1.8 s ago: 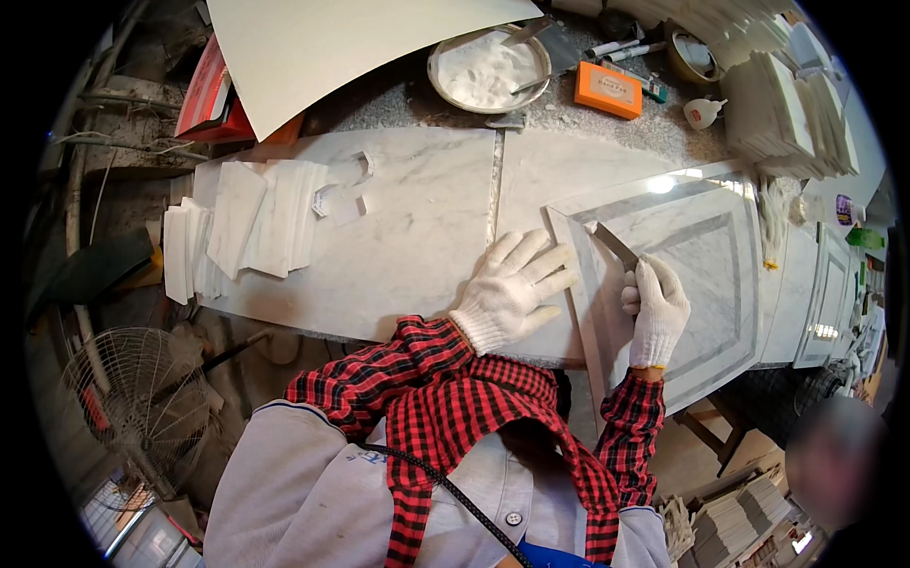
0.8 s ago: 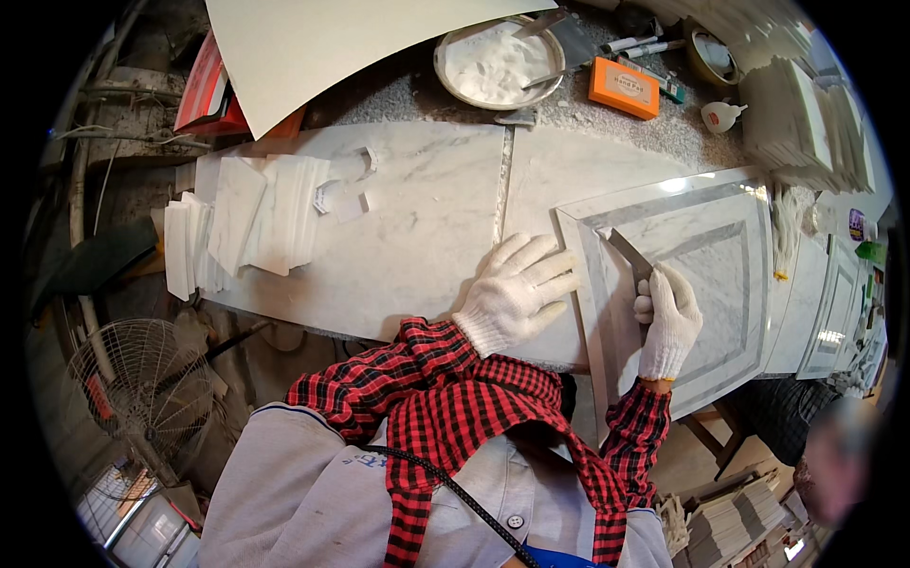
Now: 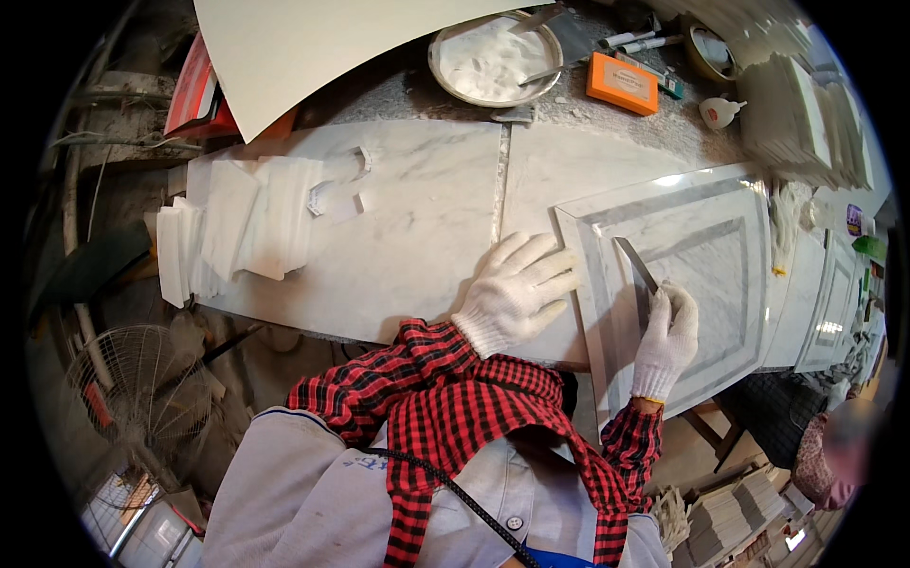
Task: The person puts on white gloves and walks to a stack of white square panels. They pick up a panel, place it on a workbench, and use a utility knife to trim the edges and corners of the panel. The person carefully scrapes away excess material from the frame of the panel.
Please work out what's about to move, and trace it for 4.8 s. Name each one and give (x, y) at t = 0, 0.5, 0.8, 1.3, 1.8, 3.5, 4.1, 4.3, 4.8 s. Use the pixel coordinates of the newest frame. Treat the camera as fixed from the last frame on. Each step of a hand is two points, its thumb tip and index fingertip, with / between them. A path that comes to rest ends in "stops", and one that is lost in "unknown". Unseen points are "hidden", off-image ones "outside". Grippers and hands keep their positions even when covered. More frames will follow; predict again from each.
metal scraper blade: (636, 264) (619, 265) (628, 251) (618, 244) (600, 262) (587, 231) (594, 239) (587, 235) (588, 234)
right hand: (664, 294)/(668, 287) (631, 297)/(634, 271) (638, 285)/(640, 241) (620, 270)/(624, 239) (607, 295)/(610, 264) (611, 261)/(603, 229) (613, 272)/(608, 240) (609, 265)/(602, 236) (601, 266)/(599, 237)

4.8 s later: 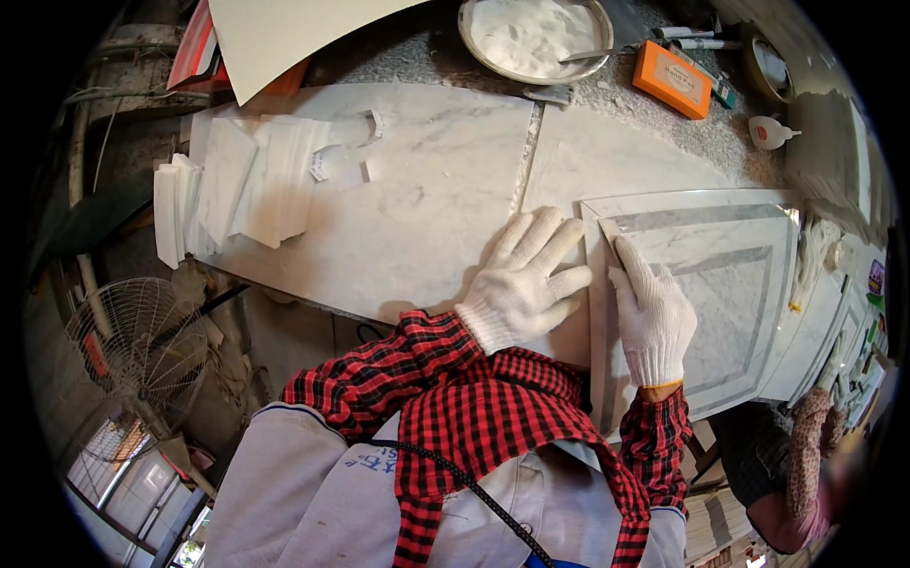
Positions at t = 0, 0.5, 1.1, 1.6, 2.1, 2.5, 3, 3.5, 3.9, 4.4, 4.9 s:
metal scraper blade: (613, 236) (625, 256) (620, 233) (636, 283) (605, 253) (610, 242) (605, 236) (741, 244) (727, 238) stops
small white glue bottle: (768, 133) (768, 133) (768, 133) (768, 133) (768, 133) (768, 133) (768, 133) (768, 133) (768, 133) (762, 145) (543, 231)
left hand: (568, 303)/(581, 275) (569, 301)/(582, 275) (567, 310)/(584, 273) (576, 318)/(602, 268) (549, 290)/(562, 255) (530, 293)/(539, 257) (533, 285)/(538, 249) (706, 188)/(701, 122) (741, 146)/(744, 93) (748, 156)/(745, 135) (552, 243)/(543, 216)
right hand: (621, 273)/(624, 241) (631, 291)/(634, 259) (624, 269)/(629, 236) (642, 314)/(647, 285) (617, 288)/(620, 257) (617, 276)/(624, 244) (618, 283)/(620, 253) (729, 266)/(744, 251) (719, 264)/(734, 253) (721, 263)/(738, 254) (727, 261)/(739, 248)

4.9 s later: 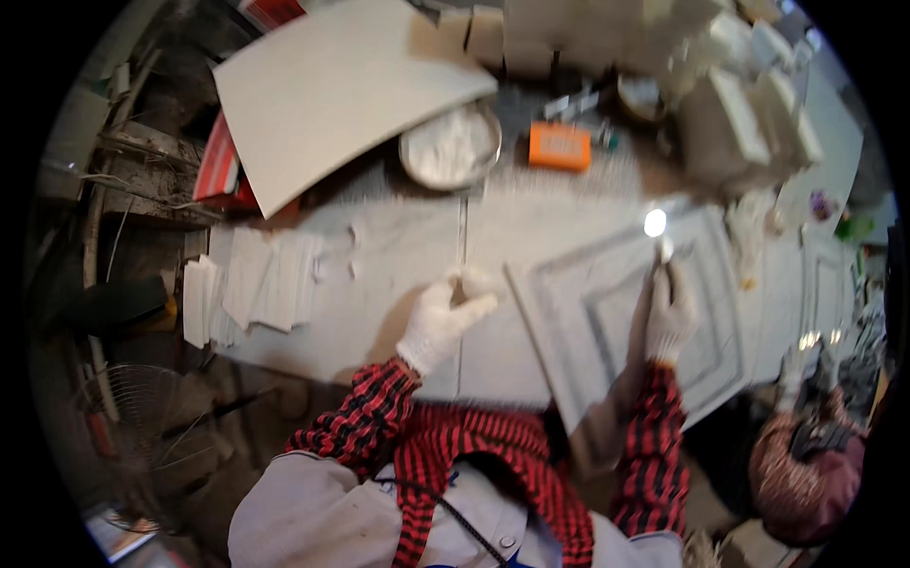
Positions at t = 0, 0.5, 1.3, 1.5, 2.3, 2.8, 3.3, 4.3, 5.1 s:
metal scraper blade: (665, 254) (674, 244) (684, 243) (685, 243) (685, 244) (686, 244) (684, 243) hidden (680, 241)
small white glue bottle: (473, 285) (496, 310) (500, 301) (498, 301) (499, 299) (498, 300) (519, 313) (518, 306) (599, 161)
left hand: (493, 300)/(486, 284) (499, 326)/(480, 323) (496, 321)/(485, 319) (496, 320)/(486, 321) (498, 315)/(487, 318) (498, 314)/(489, 318) (515, 331)/(504, 333) (517, 321)/(506, 323) (600, 183)/(591, 157)
right hand: (665, 276)/(674, 262) (673, 266)/(684, 251) (680, 264)/(692, 251) stops

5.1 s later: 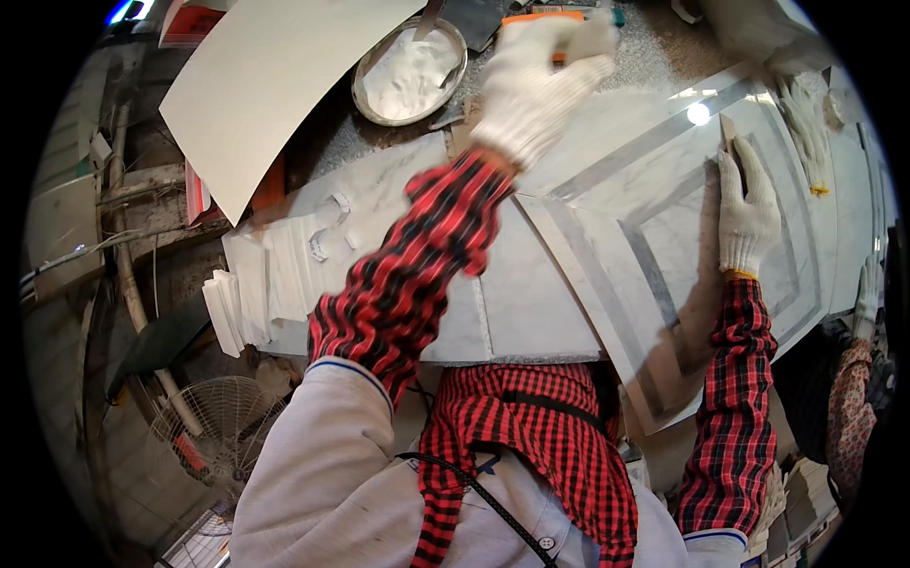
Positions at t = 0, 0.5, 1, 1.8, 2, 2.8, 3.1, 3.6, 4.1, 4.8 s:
metal scraper blade: (728, 133) (717, 132) (722, 138) (514, 102) (596, 125) (556, 151) (583, 170) (632, 175) (731, 223) (726, 222)
small white glue bottle: (590, 40) (638, 25) stops
left hand: (603, 69)/(583, 41) (639, 41)/(626, 14) (509, 213)/(478, 163) (505, 296)/(486, 259) (519, 265)/(464, 196) (542, 230)/(492, 141) (501, 262)/(456, 176) (537, 279)/(514, 202) (591, 259)/(544, 179) (606, 305)/(607, 231)
right hand: (725, 156)/(737, 138) (720, 156)/(726, 139) (734, 162)/(737, 137) (547, 100)/(535, 90) (619, 117)/(605, 112) (573, 136)/(562, 135) (616, 161)/(600, 157) (664, 204)/(655, 172) (743, 254)/(747, 235) (738, 253)/(743, 234)

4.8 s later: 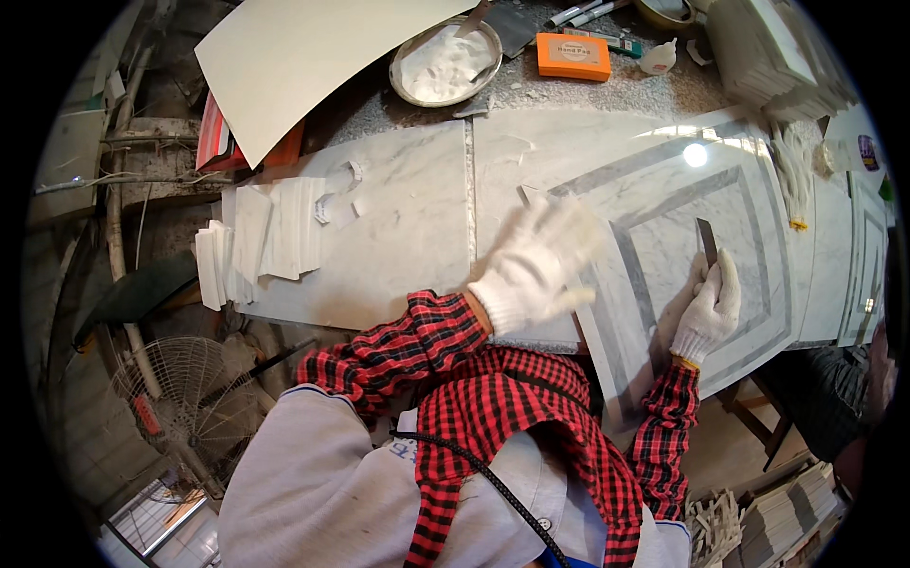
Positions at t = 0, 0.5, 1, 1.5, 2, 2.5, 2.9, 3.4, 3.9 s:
metal scraper blade: (707, 241) (709, 239) (688, 226) (588, 195) (579, 206) (589, 218) (561, 201) (572, 206) (554, 187)
left hand: (589, 300)/(597, 233) (575, 221)/(566, 158) (514, 208)/(492, 148) (542, 226)/(522, 158) (545, 227)/(523, 154) (545, 228)/(523, 154) (542, 218)/(517, 151) (506, 210)/(472, 154) (543, 235)/(491, 163)
right hand: (715, 270)/(721, 254) (717, 266)/(724, 249) (687, 250)/(686, 241) (598, 221)/(601, 189) (598, 230)/(596, 195) (582, 247)/(602, 212) (556, 226)/(572, 190) (576, 236)/(581, 202) (575, 207)/(566, 178)

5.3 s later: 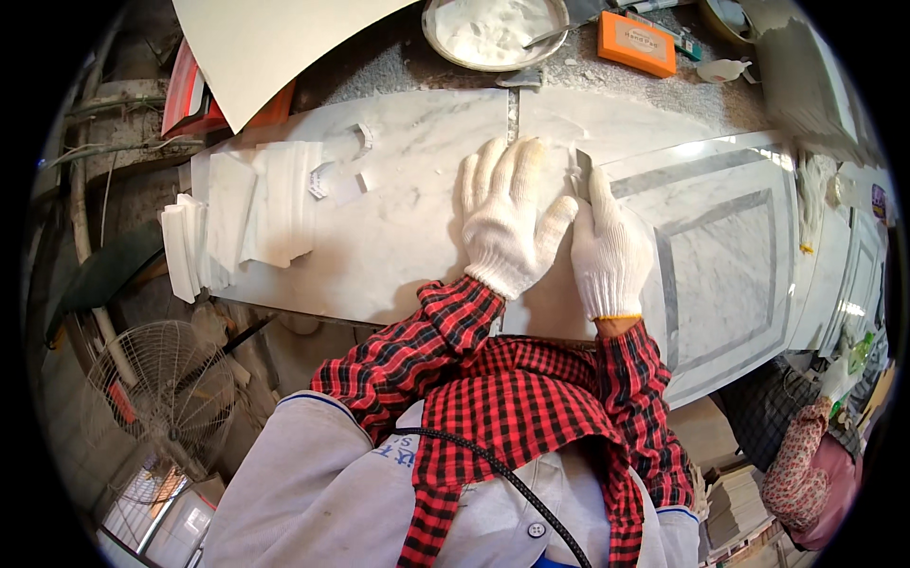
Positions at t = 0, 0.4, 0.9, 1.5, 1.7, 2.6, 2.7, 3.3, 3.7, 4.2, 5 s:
metal scraper blade: (583, 173) (658, 225) (585, 202) (622, 166) (636, 158) (622, 179) (615, 184) (621, 184) (634, 152) (615, 150) (611, 174)
left hand: (567, 205)/(530, 146) (608, 280)/(632, 246) (532, 209)/(521, 163) (546, 218)/(512, 139) (584, 228)/(536, 135) (551, 228)/(525, 144) (557, 233)/(540, 161) (559, 231)/(542, 166) (588, 184)/(575, 97) (570, 197)/(555, 114) (554, 227)/(541, 148)
right hand: (579, 203)/(594, 168) (650, 252)/(664, 223) (594, 229)/(598, 192) (655, 193)/(647, 173) (672, 162)/(662, 154) (663, 187)/(651, 175) (655, 194)/(643, 177) (656, 207)/(650, 183) (668, 153)/(659, 149) (650, 143)/(640, 141) (652, 180)/(640, 167)

